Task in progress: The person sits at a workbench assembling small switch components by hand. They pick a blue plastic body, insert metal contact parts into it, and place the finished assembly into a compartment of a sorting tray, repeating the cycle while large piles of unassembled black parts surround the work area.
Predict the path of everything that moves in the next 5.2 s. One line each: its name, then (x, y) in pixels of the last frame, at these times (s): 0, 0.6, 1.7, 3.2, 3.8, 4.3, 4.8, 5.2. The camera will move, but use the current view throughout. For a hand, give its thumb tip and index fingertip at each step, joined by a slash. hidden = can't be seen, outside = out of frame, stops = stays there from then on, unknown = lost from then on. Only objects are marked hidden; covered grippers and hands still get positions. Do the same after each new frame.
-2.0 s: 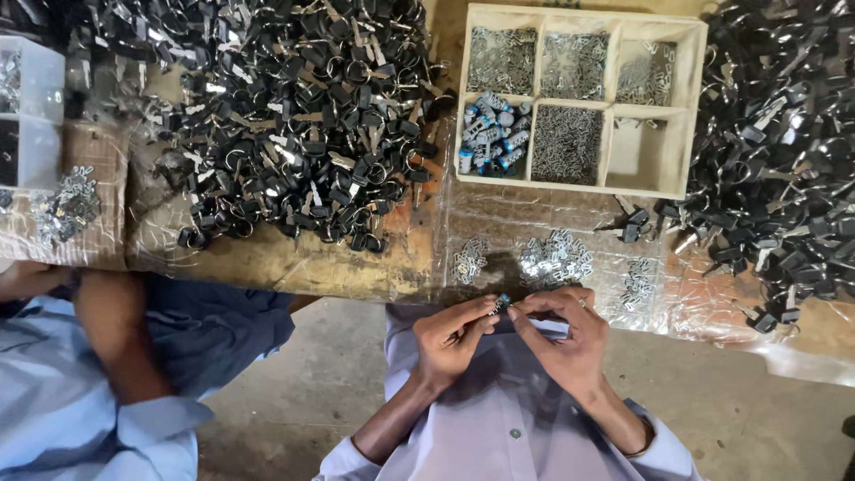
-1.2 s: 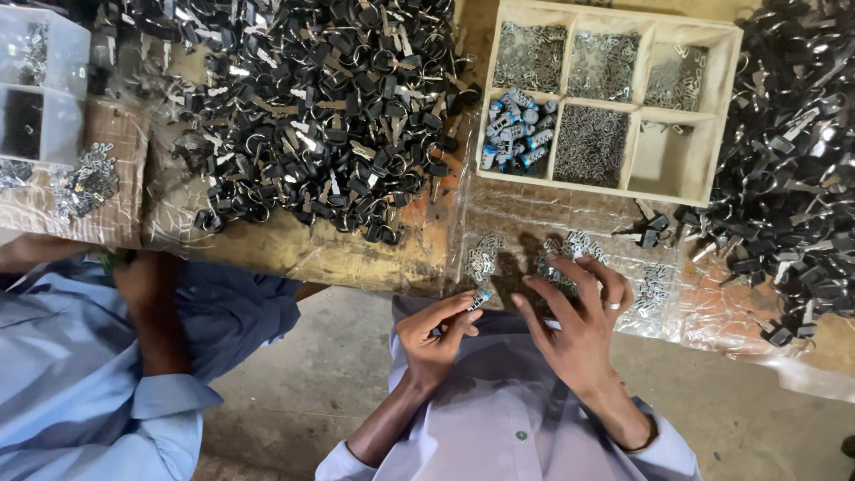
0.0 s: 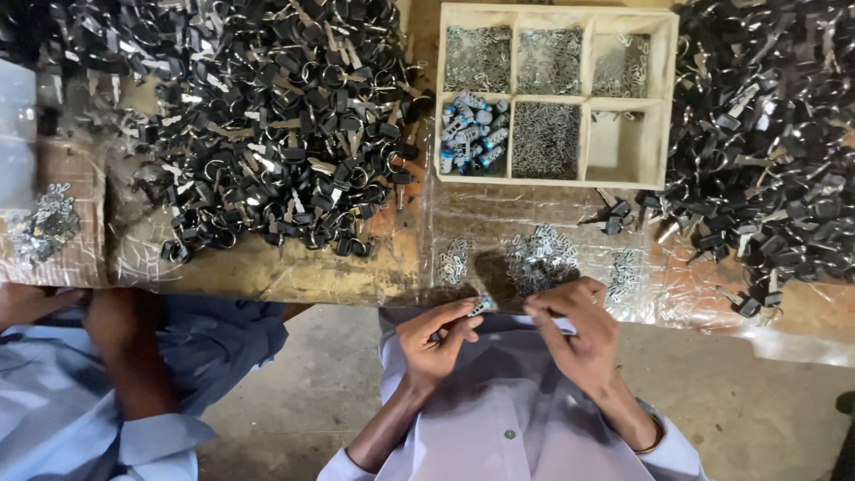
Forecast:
blue-tipped lock cylinder: (481, 306) (508, 306) (496, 307) (502, 310) (499, 305) (507, 304) (501, 307) (492, 302)
left hand: (469, 318)/(468, 303) (491, 321)/(494, 307) (483, 319)/(484, 305) (488, 320)/(490, 306) (487, 316)/(488, 301) (494, 316)/(494, 302) (487, 318)/(489, 305) (480, 313)/(480, 298)
right hand: (531, 309)/(534, 302) (518, 319)/(532, 302) (540, 327)/(544, 319) (576, 317)/(601, 280) (534, 338)/(541, 325) (518, 318)/(524, 308) (583, 293)/(605, 269) (561, 310)/(569, 295)

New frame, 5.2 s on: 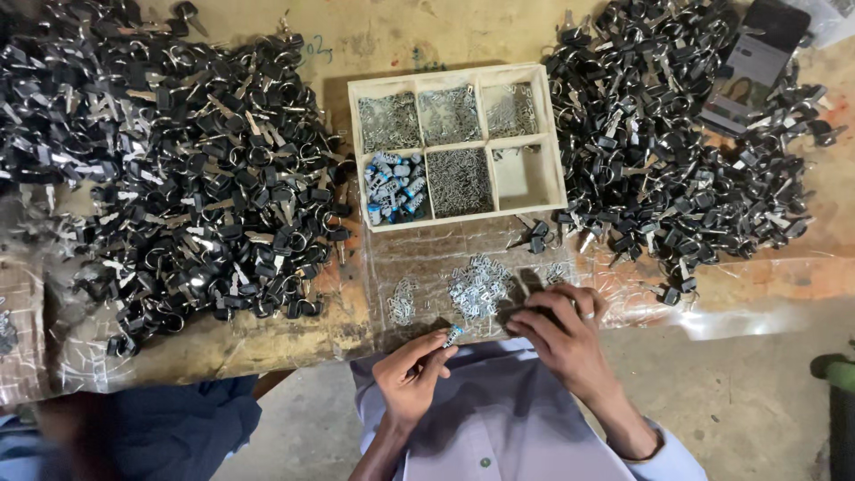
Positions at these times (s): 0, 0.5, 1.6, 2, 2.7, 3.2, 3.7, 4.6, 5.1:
blue-tipped lock cylinder: (453, 335) (455, 334) (440, 338) (451, 335) (468, 349) (447, 354) (444, 348) hidden hidden
black-headed keys on a ring: (536, 237) (536, 237) (536, 237) (536, 237) (536, 237) (544, 245) (502, 340) hidden hidden
left hand: (443, 349)/(440, 334) (445, 348)/(442, 332) (429, 355)/(427, 340) (441, 350)/(439, 335) (457, 362)/(457, 353) (440, 355)/(441, 345) (440, 351)/(436, 343) unknown
right hand: (517, 331)/(519, 315) (514, 359)/(512, 351) (464, 349)/(465, 327) (485, 347)/(482, 335) (469, 367)/(471, 342) (535, 263)/(538, 249) (477, 349)/(476, 336) (633, 212)/(628, 197) (628, 228)/(631, 214)

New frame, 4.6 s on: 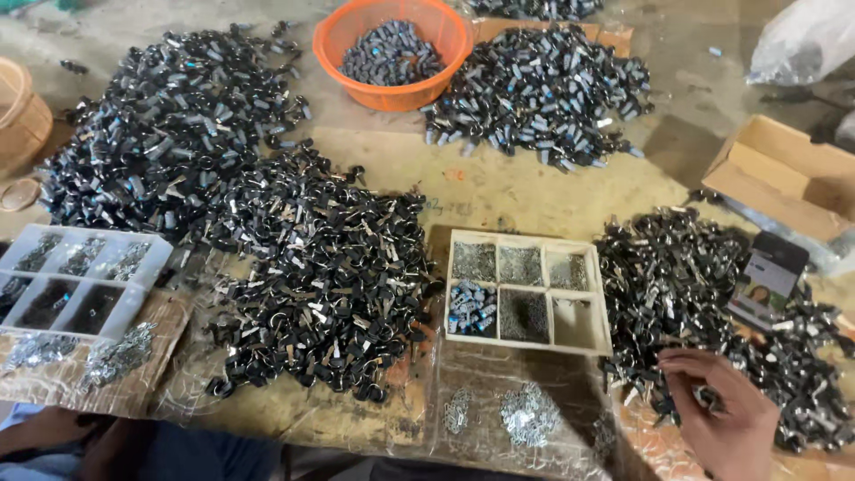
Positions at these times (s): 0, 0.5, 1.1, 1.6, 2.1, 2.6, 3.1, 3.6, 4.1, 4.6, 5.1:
blue-tipped lock cylinder: hidden hidden hidden hidden (497, 314) (514, 314) (508, 324) (515, 321) (514, 321) (509, 329) (517, 326)
black-headed keys on a ring: hidden (668, 400) (649, 394) (585, 388) hidden hidden hidden hidden hidden hidden hidden
right hand: (672, 373)/(666, 359) (670, 400)/(673, 387) (666, 402)/(666, 385) (584, 398)/(589, 383) (549, 347)/(544, 335) (532, 316)/(536, 308) (525, 327)/(518, 314) (533, 323)/(530, 312) (538, 319)/(538, 306) (524, 332)/(516, 324) (537, 320)/(534, 310)

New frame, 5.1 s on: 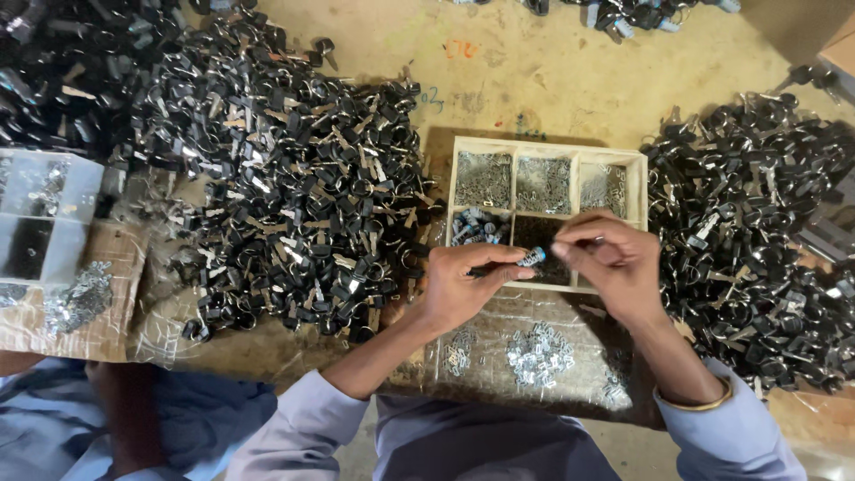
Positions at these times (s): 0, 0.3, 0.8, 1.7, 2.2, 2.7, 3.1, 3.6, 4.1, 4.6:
right hand: (557, 250)/(555, 238) (564, 249)/(561, 239) (540, 267)/(533, 259) (545, 261)/(538, 250) (543, 262)/(537, 250) (550, 252)/(544, 237) (555, 255)/(551, 243) (544, 265)/(538, 250) (546, 255)/(547, 239) (549, 241)/(545, 233)

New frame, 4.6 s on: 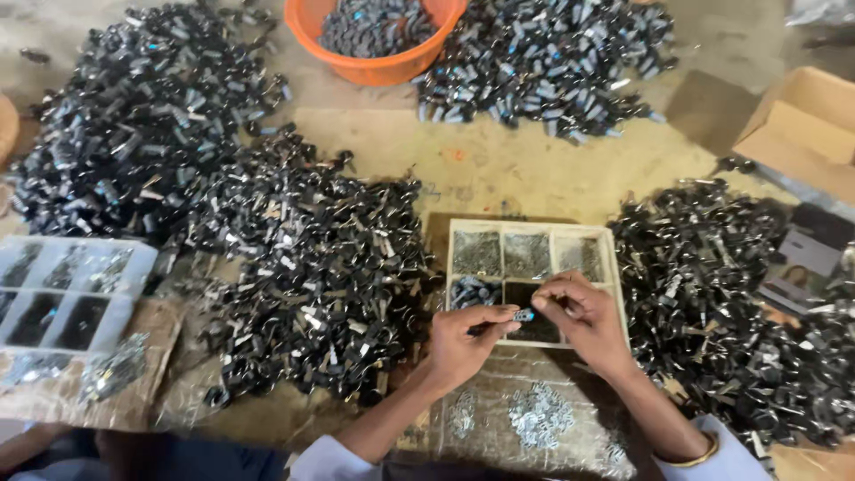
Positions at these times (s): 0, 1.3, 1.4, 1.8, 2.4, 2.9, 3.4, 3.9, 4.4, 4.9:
blue-tipped lock cylinder: (522, 315) (515, 323) (508, 343) (477, 474) outside (492, 470) (506, 465) (508, 480) (488, 468) (501, 463)
left hand: (513, 325)/(511, 311) (501, 334)/(500, 323) (492, 352)/(491, 342) outside/(469, 459) outside/(481, 475) outside/(482, 466) outside/(493, 470) outside/(494, 478) outside/(477, 467) (492, 479)/(487, 463)
right hand: (539, 306)/(535, 299) (599, 383)/(599, 367) (596, 392)/(596, 375) (570, 464)/(592, 466) outside/(593, 453) outside/(550, 471) outside/(528, 455) (592, 474)/(604, 439) outside (517, 475)/(515, 456)

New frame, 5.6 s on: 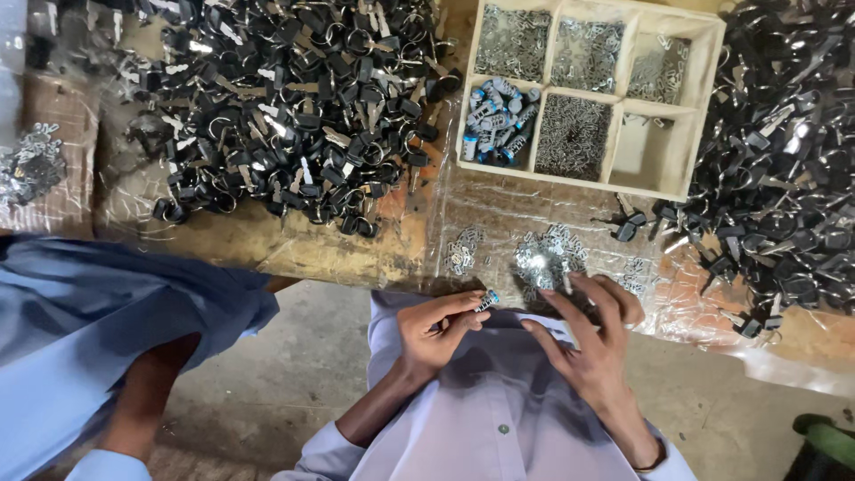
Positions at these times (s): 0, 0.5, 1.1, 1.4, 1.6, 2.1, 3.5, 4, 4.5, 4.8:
blue-tipped lock cylinder: (486, 301) (492, 303) (493, 304) (498, 301) (497, 302) (459, 299) (469, 296) (459, 296) (483, 300) (486, 298)
left hand: (475, 314)/(474, 302) (483, 318)/(479, 304) (485, 317)/(483, 301) (486, 315)/(485, 300) (485, 316)/(484, 301) (454, 312)/(446, 299) (460, 310)/(457, 304) (449, 308)/(447, 296) (470, 311)/(471, 301) (474, 310)/(476, 300)
right hand: (525, 322)/(545, 294) (550, 331)/(555, 323) (527, 315)/(528, 305) (548, 306)/(549, 296) (555, 301)/(555, 290) (495, 319)/(493, 290) (494, 305)/(486, 283) (494, 319)/(500, 287) (508, 316)/(507, 297) (516, 313)/(515, 304)

